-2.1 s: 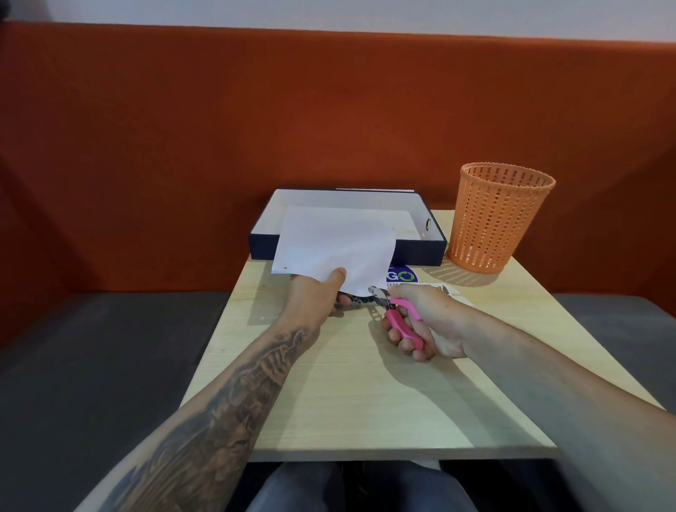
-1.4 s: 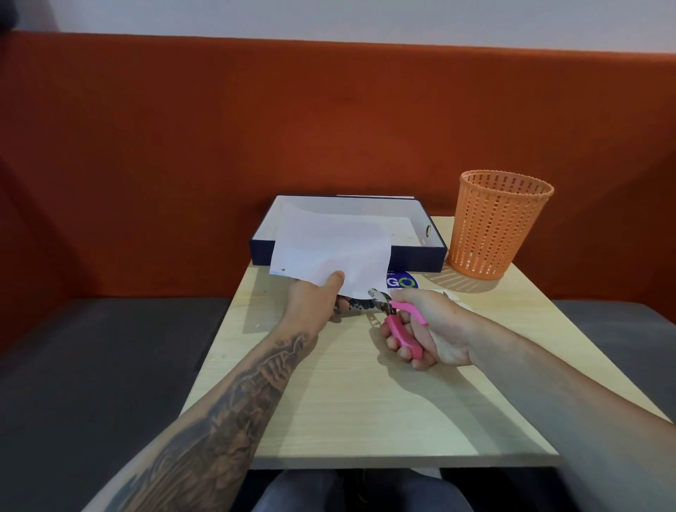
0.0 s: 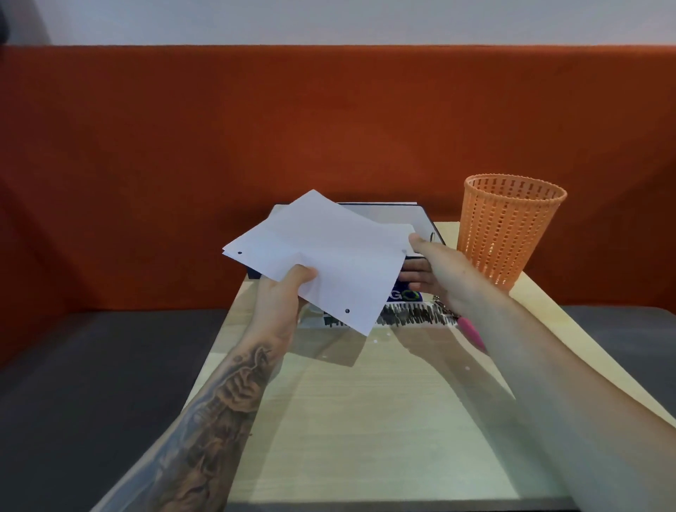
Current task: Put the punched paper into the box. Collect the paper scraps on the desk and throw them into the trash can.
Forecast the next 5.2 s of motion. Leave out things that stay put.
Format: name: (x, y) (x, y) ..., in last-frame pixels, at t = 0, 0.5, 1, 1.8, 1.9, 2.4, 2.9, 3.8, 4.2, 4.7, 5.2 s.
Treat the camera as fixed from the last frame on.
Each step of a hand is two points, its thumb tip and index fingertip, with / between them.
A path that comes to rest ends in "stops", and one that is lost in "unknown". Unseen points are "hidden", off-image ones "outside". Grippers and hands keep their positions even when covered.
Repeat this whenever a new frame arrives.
white paper sheets: (322, 254) (348, 237) (350, 220) (345, 221) (351, 228) (359, 193) (359, 215) (344, 165) (349, 150) (350, 235) (349, 239)
left hand: (315, 272)/(320, 256) (286, 252)/(289, 243) (280, 236)/(282, 229) (274, 228)/(281, 221) (281, 224)/(288, 221) (308, 230)/(258, 211) (305, 251)/(313, 242) (269, 170)/(285, 178) (285, 200)/(261, 183) (297, 244)/(299, 249) (320, 228)/(311, 230)
right hand: (407, 237)/(402, 249) (419, 245)/(426, 231) (411, 247)/(410, 234) (422, 224)/(467, 181) (418, 222)/(458, 170) (425, 210)/(417, 207) (402, 251)/(398, 233) (408, 141)/(405, 135) (417, 164)/(414, 164) (408, 240)/(407, 236) (399, 229)/(393, 231)

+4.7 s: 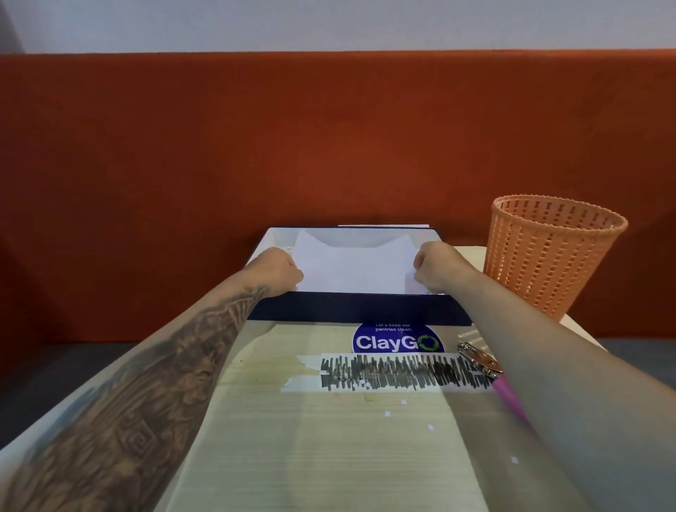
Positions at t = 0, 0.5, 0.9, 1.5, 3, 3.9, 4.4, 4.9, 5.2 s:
tiny white paper scraps: (405, 412) (405, 412) (405, 412) (405, 412) (405, 412) (391, 421) stops
left hand: (292, 276)/(294, 282) (318, 260)/(307, 261) (346, 360)/(365, 363) (360, 398)/(373, 404) (350, 384)/(364, 395) (348, 379)/(369, 382) (341, 374)/(365, 375) (328, 370)/(359, 370) (332, 365)/(355, 366)
right hand: (422, 271)/(421, 265) (412, 261)/(406, 263) (424, 384)/(401, 386) (417, 408)/(393, 402) (402, 409)/(387, 402) (400, 413)/(389, 412) (406, 411)/(393, 404) (413, 405)/(395, 403) (388, 388)/(364, 379)

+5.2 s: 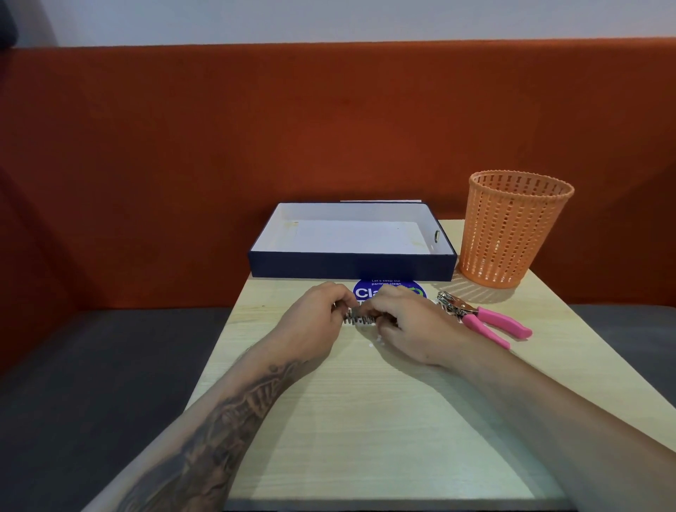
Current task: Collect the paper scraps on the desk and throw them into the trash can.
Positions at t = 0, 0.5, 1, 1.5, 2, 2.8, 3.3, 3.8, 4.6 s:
tiny white paper scraps: (379, 340) (379, 340) (379, 340) (379, 340) (379, 340) (383, 343) (393, 348) (406, 354) (406, 354)
left hand: (336, 305)/(355, 306) (338, 310)/(356, 308) (338, 309)/(357, 306) (337, 309)/(358, 307) (335, 309)/(358, 307) (361, 325)/(366, 321) (392, 342)/(382, 322) (380, 334)/(379, 327) (389, 342)/(386, 330)
right hand: (380, 321)/(362, 316) (394, 320)/(372, 331) (386, 325)/(352, 326) (383, 323)/(362, 321) (387, 314)/(370, 320) (411, 330)/(381, 343) (414, 337)/(394, 344) (422, 341)/(423, 335) (471, 326)/(450, 331)

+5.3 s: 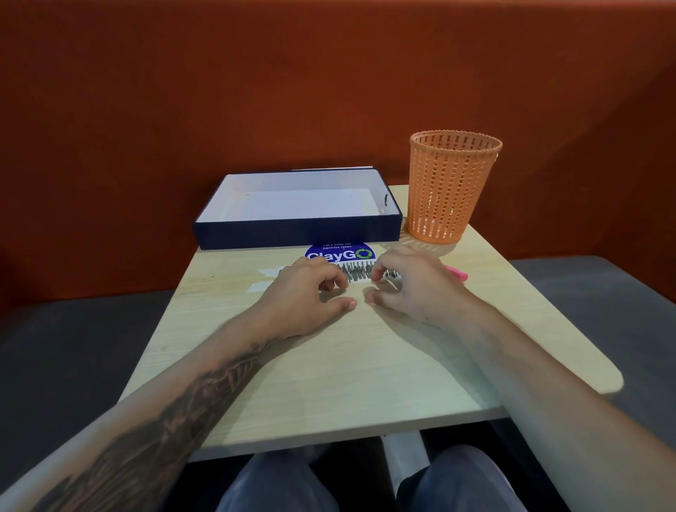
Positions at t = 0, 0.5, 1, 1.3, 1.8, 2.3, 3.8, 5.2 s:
tiny white paper scraps: (354, 308) (354, 308) (354, 308) (350, 305) (345, 302) (338, 300) (348, 291) hidden
left hand: (357, 301)/(346, 289) (347, 298)/(341, 294) (345, 292)/(341, 293) (344, 292)/(341, 295) (337, 292)/(341, 293) (334, 289)/(338, 290) (333, 291)/(337, 292) (336, 251)/(333, 262)
right hand: (364, 294)/(374, 282) (361, 295)/(368, 294) (371, 277)/(359, 277) (367, 284)/(347, 282) (347, 300)/(352, 301) (341, 303)/(343, 301) (357, 285)/(364, 294) (389, 246)/(388, 259)

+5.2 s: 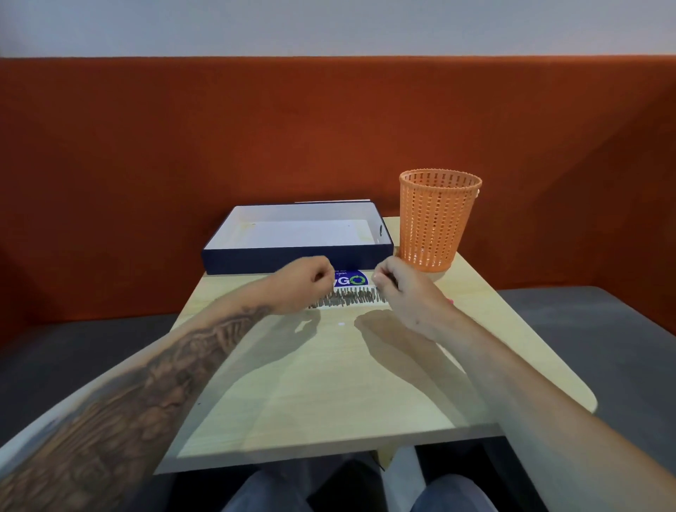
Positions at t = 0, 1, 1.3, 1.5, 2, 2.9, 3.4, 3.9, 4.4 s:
tiny white paper scraps: hidden (434, 173) (434, 176) (434, 180) hidden hidden (344, 325) stops
left hand: (329, 278)/(326, 287) (424, 166)/(425, 173) (421, 173)/(426, 179) (429, 176)/(426, 181) (429, 172)/(431, 177) (351, 240)/(356, 241) (329, 292)/(336, 292) stops
right hand: (377, 273)/(376, 285) (444, 166)/(436, 177) (445, 176)/(433, 178) (439, 181)/(437, 180) (445, 179)/(433, 175) (362, 253)/(353, 252) (390, 298)/(373, 302) (368, 315)/(351, 325) (343, 322)/(339, 323)

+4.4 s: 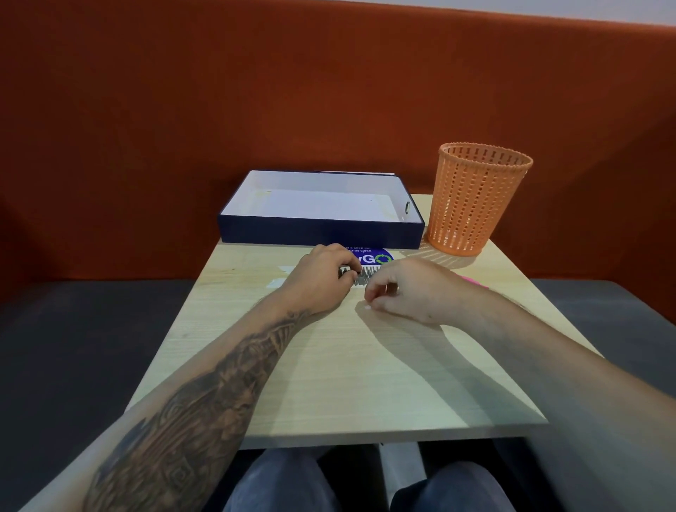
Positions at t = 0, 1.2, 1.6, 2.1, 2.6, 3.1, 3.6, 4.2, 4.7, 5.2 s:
tiny white paper scraps: (368, 306) (370, 300) hidden hidden hidden (477, 146) (478, 152) (468, 157) hidden hidden
left hand: (353, 269)/(359, 269) (366, 301)/(376, 299) (375, 304)/(378, 303) (366, 281)/(365, 290) (437, 139)/(435, 149) (473, 138)/(476, 145) (477, 145)/(476, 153) (454, 151)/(479, 151) (463, 146)/(475, 147) (414, 176)/(417, 176)
right hand: (372, 303)/(367, 304) (424, 233)/(426, 242) (421, 244)/(425, 253) (437, 237)/(440, 247) (490, 131)/(491, 144) (494, 145)/(488, 151) (491, 156)/(487, 156) (495, 151)/(486, 152) (493, 152)/(485, 154) (433, 197)/(423, 194)

